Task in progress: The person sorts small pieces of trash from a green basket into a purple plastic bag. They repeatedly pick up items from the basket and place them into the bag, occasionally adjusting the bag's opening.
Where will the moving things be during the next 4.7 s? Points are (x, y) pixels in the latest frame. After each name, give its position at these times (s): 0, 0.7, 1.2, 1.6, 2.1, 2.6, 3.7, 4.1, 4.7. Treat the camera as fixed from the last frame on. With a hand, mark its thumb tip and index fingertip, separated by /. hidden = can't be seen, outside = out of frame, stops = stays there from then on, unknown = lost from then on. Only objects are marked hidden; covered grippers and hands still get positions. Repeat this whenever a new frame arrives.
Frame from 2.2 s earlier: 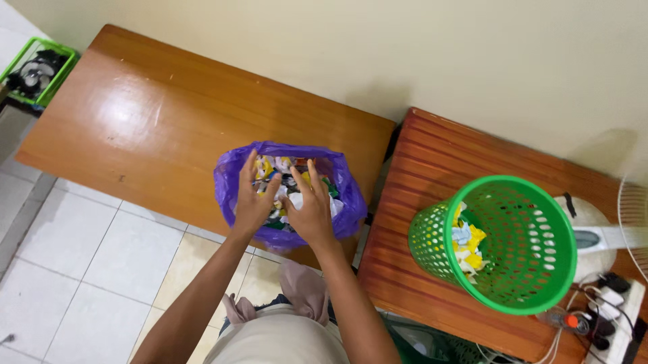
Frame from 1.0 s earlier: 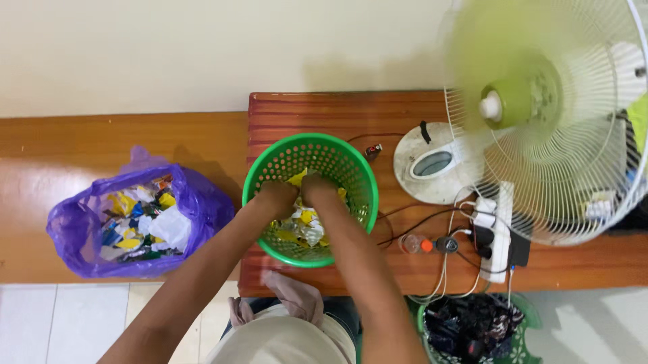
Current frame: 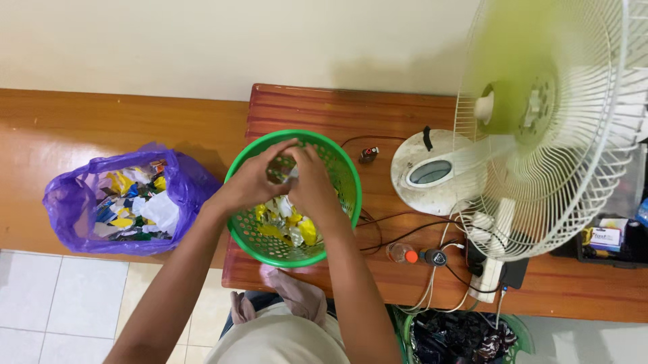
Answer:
handful of white paper and wrapper scraps: (287, 173) (280, 176) (280, 171) (276, 178) (291, 176) (164, 181) hidden hidden hidden
left hand: (291, 191)/(297, 143) (278, 181)/(281, 164) (283, 167)/(275, 172) (277, 173)/(275, 174) (292, 186)/(288, 154) (171, 188)/(157, 178) (108, 195)/(80, 164) (204, 183)/(192, 146) (264, 200)/(270, 203)
right hand: (292, 181)/(284, 157) (284, 182)/(286, 160) (285, 181)/(293, 187) (285, 189)/(281, 191) (302, 173)/(293, 156) (181, 192)/(173, 180) (53, 210)/(69, 175) (206, 197)/(231, 169) (302, 211)/(301, 192)

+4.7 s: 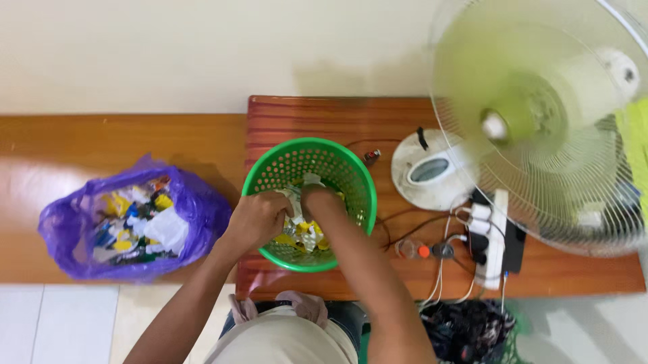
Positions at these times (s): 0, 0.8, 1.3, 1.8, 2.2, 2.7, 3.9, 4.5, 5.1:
handful of white paper scraps: (294, 201) (291, 200) (299, 200) (293, 193) (294, 196) (305, 196) (115, 209) hidden hidden
left hand: (282, 211)/(289, 214) (298, 208)/(297, 172) (298, 205)/(298, 187) (290, 187)/(287, 194) (297, 199)/(296, 199) (295, 201)/(297, 193) (120, 205)/(125, 202) (131, 227)/(119, 205) (128, 198)/(119, 175)
right hand: (312, 220)/(309, 201) (303, 205)/(285, 189) (314, 203)/(309, 195) (296, 211)/(302, 176) (304, 198)/(294, 177) (318, 176)/(314, 180) (116, 232)/(127, 228) (77, 230)/(92, 223) (134, 209)/(144, 198)

